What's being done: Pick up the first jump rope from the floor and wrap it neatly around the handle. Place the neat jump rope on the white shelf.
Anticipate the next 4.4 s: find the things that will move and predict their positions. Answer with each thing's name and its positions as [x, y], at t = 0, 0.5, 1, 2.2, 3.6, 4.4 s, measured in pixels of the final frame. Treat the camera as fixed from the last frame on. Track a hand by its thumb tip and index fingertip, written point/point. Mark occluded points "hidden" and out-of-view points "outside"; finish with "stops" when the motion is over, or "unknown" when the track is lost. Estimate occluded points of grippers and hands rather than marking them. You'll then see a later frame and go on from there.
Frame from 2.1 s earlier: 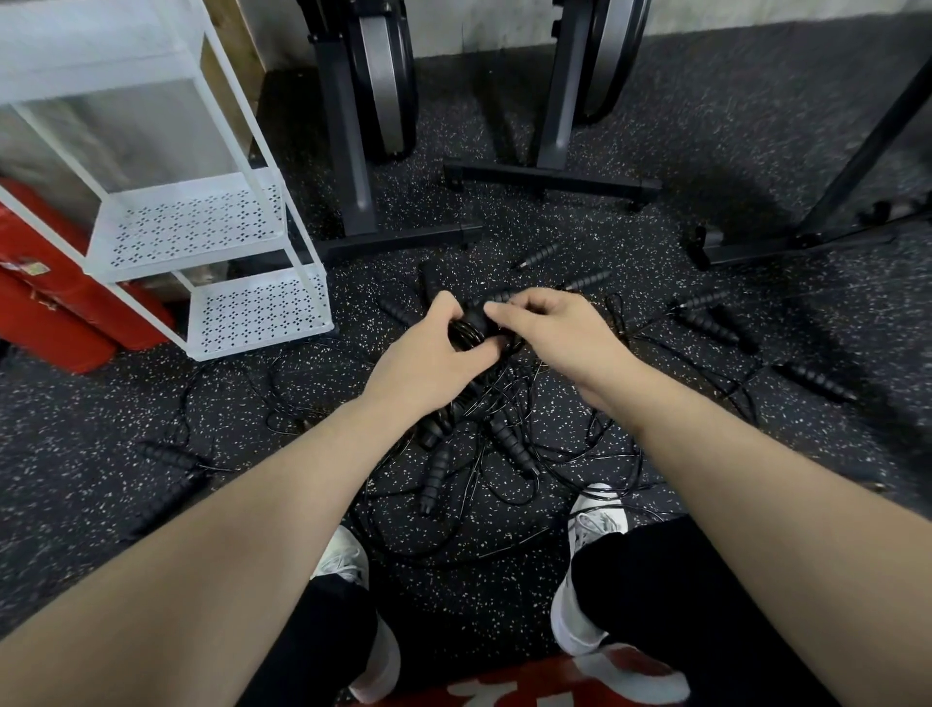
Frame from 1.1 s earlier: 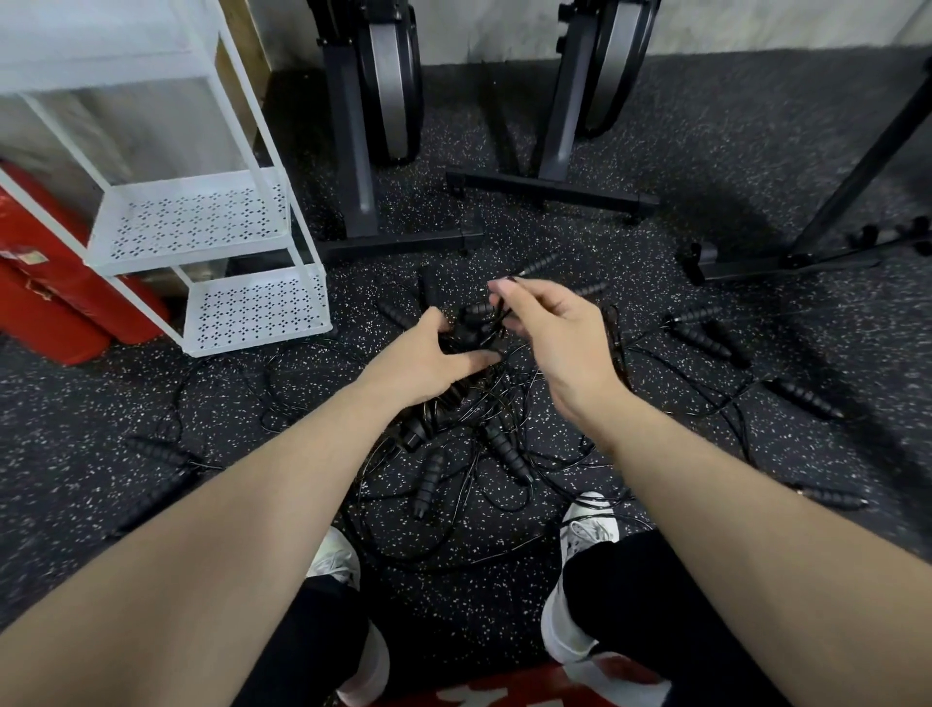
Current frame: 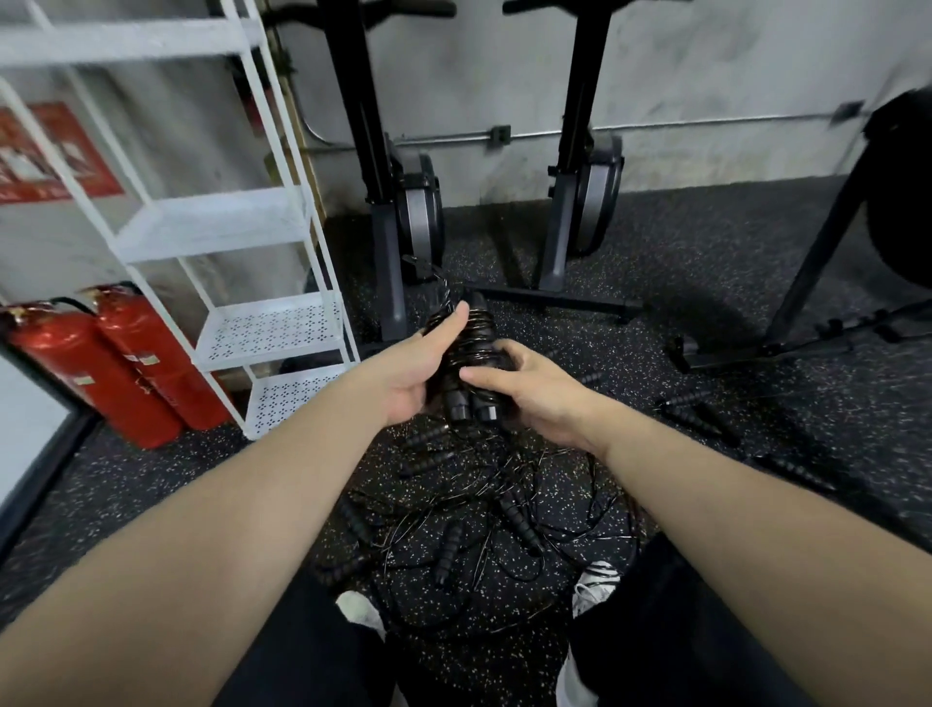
black jump rope with foam handles: [470, 360] [488, 209] outside outside outside hidden
left hand: [474, 304]/[485, 338] [479, 267]/[472, 273] [350, 84]/[351, 103] outside/[182, 11] [381, 132]/[375, 126] [458, 454]/[460, 453]
right hand: [460, 378]/[466, 357] [454, 241]/[474, 235] [327, 41]/[351, 111] [232, 44]/outside [393, 120]/[401, 142] [507, 412]/[511, 425]

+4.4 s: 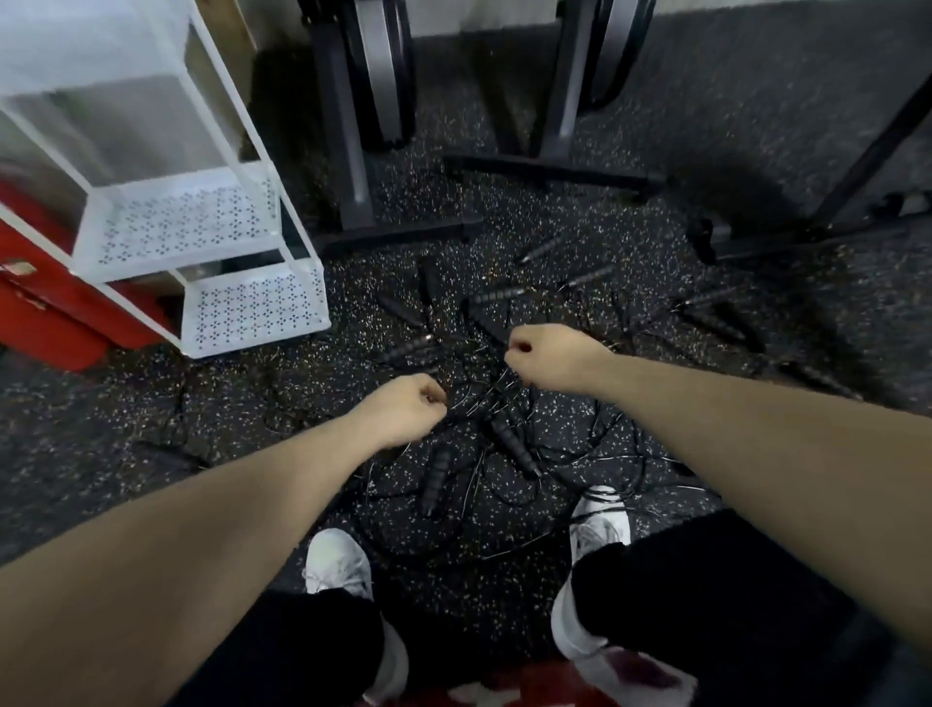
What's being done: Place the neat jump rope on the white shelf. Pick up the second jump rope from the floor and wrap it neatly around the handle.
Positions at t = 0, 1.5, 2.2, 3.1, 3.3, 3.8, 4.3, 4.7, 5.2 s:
black jump rope with foam handles: hidden [484, 421] [512, 395] [522, 426] [484, 391] [502, 485] [618, 597] [609, 638] [527, 645]
left hand: [443, 405]/[446, 400] [472, 426]/[476, 430] [542, 357]/[545, 375] [539, 444]/[505, 457] [483, 435]/[440, 388] [488, 330]/[502, 372] [704, 249]/[694, 194] [605, 421]/[587, 312] [521, 444]/[543, 484]
right hand: [509, 350]/[514, 367] [517, 392]/[518, 399] [521, 299]/[488, 342] [491, 372]/[486, 374] [513, 343]/[499, 345] [660, 261]/[652, 260] [555, 418]/[546, 508] [805, 201]/[828, 367] outside/[768, 160]

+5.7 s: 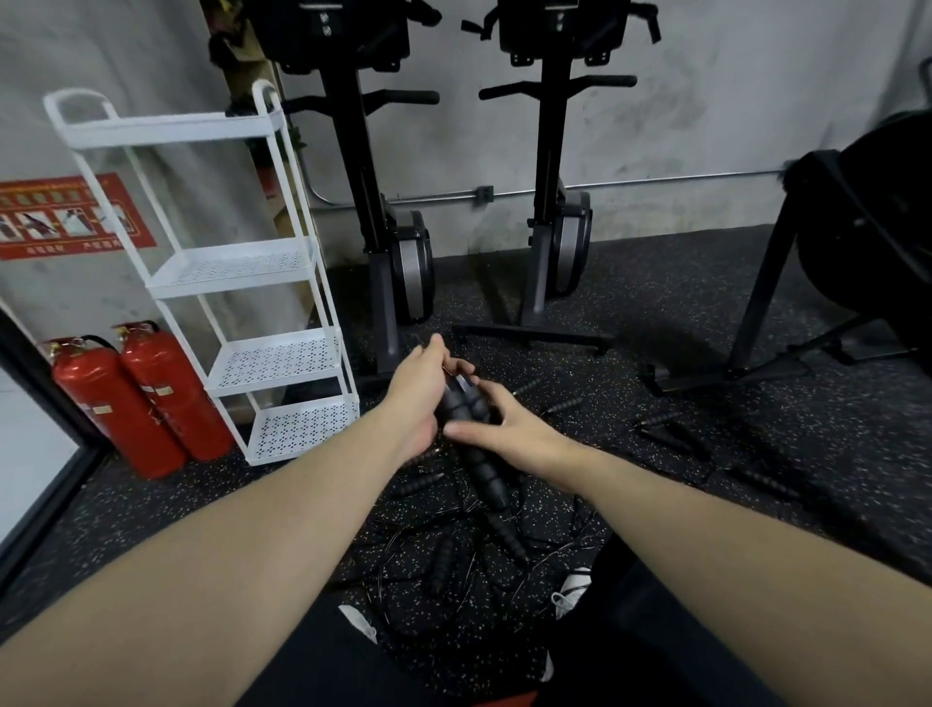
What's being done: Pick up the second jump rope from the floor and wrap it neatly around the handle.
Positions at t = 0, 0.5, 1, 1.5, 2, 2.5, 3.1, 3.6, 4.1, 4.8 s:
black jump rope with foam handles: [475, 437] [478, 418] [477, 417] [466, 438] [478, 427] [453, 402] [404, 390] [386, 393] [393, 394] [414, 390]
left hand: [439, 338]/[449, 361] [473, 347]/[494, 381] [486, 405]/[491, 410] [467, 434]/[481, 445] [472, 421]/[489, 436] [441, 404]/[463, 416] [407, 388]/[403, 385] [398, 390]/[398, 403] [418, 408]/[410, 408] [431, 405]/[432, 403]
right hand: [443, 427]/[463, 384] [451, 403]/[456, 394] [462, 394]/[466, 404] [521, 381]/[523, 383] [511, 372]/[523, 406] [504, 384]/[494, 380] [490, 380]/[482, 382] [449, 402]/[440, 406] [436, 432]/[424, 426] [475, 413]/[471, 425]

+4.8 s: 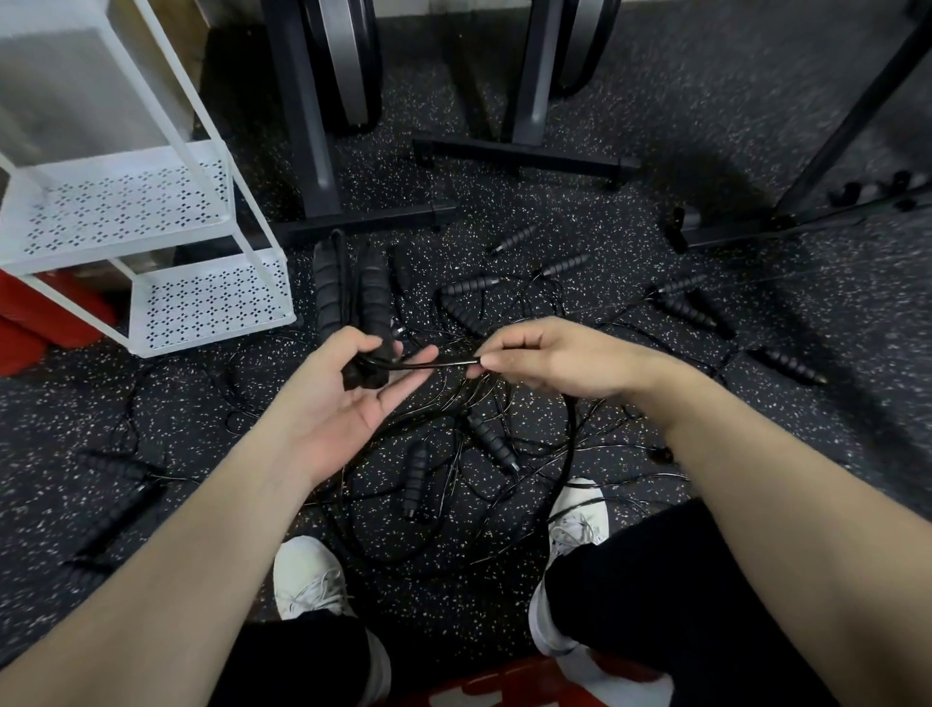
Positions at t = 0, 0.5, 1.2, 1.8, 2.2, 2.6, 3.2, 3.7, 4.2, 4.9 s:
black jump rope with foam handles: [354, 313] [402, 325] [487, 407] [442, 433] [428, 366] [417, 339] [405, 303] [417, 296] [359, 279] [393, 305]
left hand: [391, 342]/[393, 331] [410, 389]/[447, 353] [435, 488]/[454, 470] [438, 476]/[426, 491] [415, 411]/[427, 405] [427, 381]/[433, 360] [420, 353]/[419, 316] [396, 308]/[432, 319] [343, 295]/[366, 316] [377, 320]/[396, 363]
right hand: [477, 360]/[468, 377] [502, 350]/[497, 366] [485, 373]/[502, 376] [391, 412]/[429, 408] [399, 391]/[405, 403] [413, 362]/[444, 344] [434, 345]/[426, 322] [421, 346]/[427, 334] [408, 345]/[408, 382] [443, 371]/[455, 393]

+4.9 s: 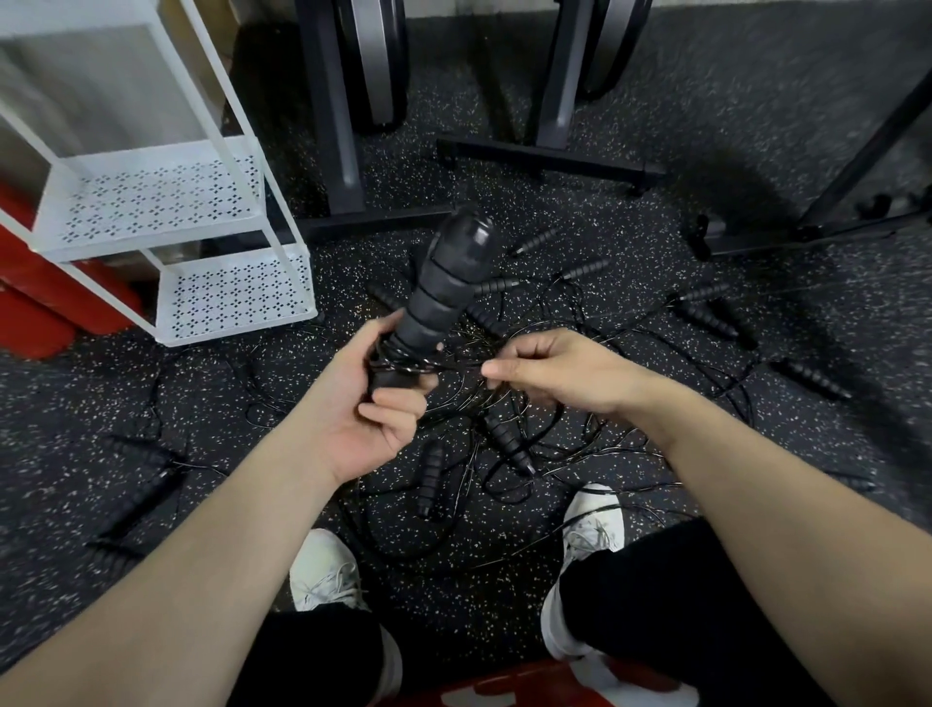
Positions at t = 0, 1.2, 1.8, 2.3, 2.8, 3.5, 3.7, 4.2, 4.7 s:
black jump rope with foam handles: [433, 303] [495, 447] [445, 374] [427, 324] [452, 333] [455, 339] [470, 340] [445, 336] [426, 333]
left hand: [416, 318]/[431, 361] [477, 414]/[467, 436] [425, 334]/[432, 360] [369, 328]/[417, 349] [423, 370]/[450, 381] [382, 330]/[446, 358] [446, 316]/[453, 339] [421, 312]/[439, 339] [410, 321]/[440, 340]
right hand: [479, 371]/[489, 393] [489, 379]/[519, 384] [458, 355]/[446, 363] [434, 357]/[454, 337] [441, 372]/[436, 354] [440, 341]/[469, 353] [451, 340]/[480, 358] [459, 327]/[464, 360] [478, 347]/[470, 377]

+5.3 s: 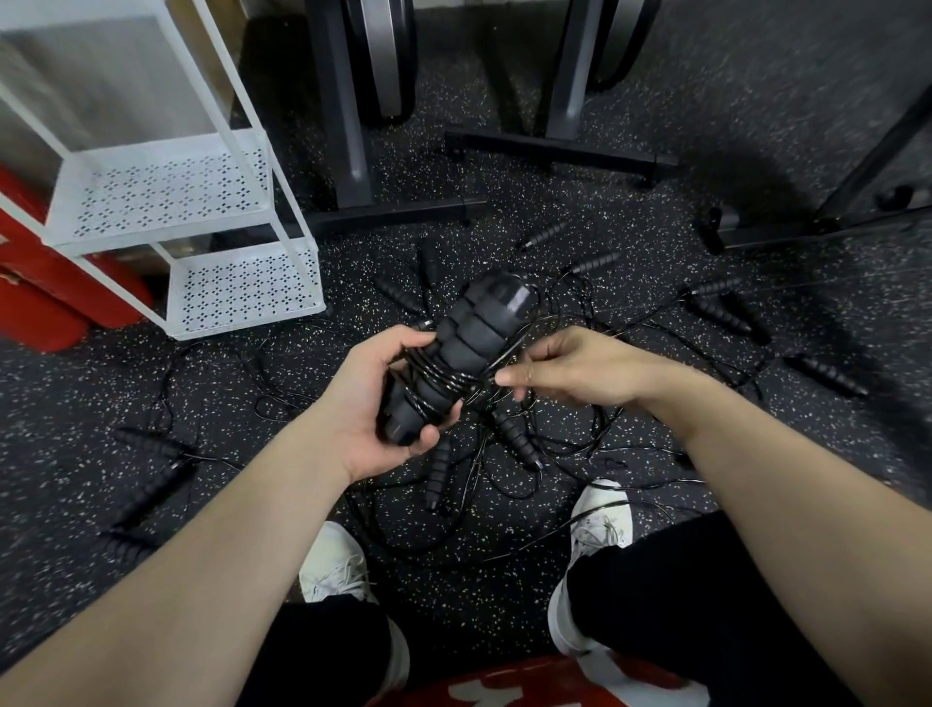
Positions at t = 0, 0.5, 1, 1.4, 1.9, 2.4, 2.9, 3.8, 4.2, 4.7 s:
black jump rope with foam handles: [456, 357] [483, 455] [466, 457] [442, 396] [422, 363] [427, 362] [428, 351] [495, 450] [476, 452] [437, 391]
left hand: [445, 348]/[470, 367] [486, 430]/[484, 443] [478, 432]/[476, 429] [434, 371]/[434, 373] [403, 366]/[435, 356] [374, 325]/[440, 353] [417, 332]/[451, 348] [499, 402]/[508, 415] [468, 362]/[468, 383] [401, 323]/[437, 376]
right hand: [498, 377]/[517, 401] [498, 416]/[515, 419] [463, 393]/[486, 419] [454, 370]/[458, 375] [447, 383]/[461, 402] [449, 406]/[456, 423] [463, 392]/[488, 417] [506, 403]/[537, 403] [474, 382]/[497, 392] [468, 371]/[441, 340]

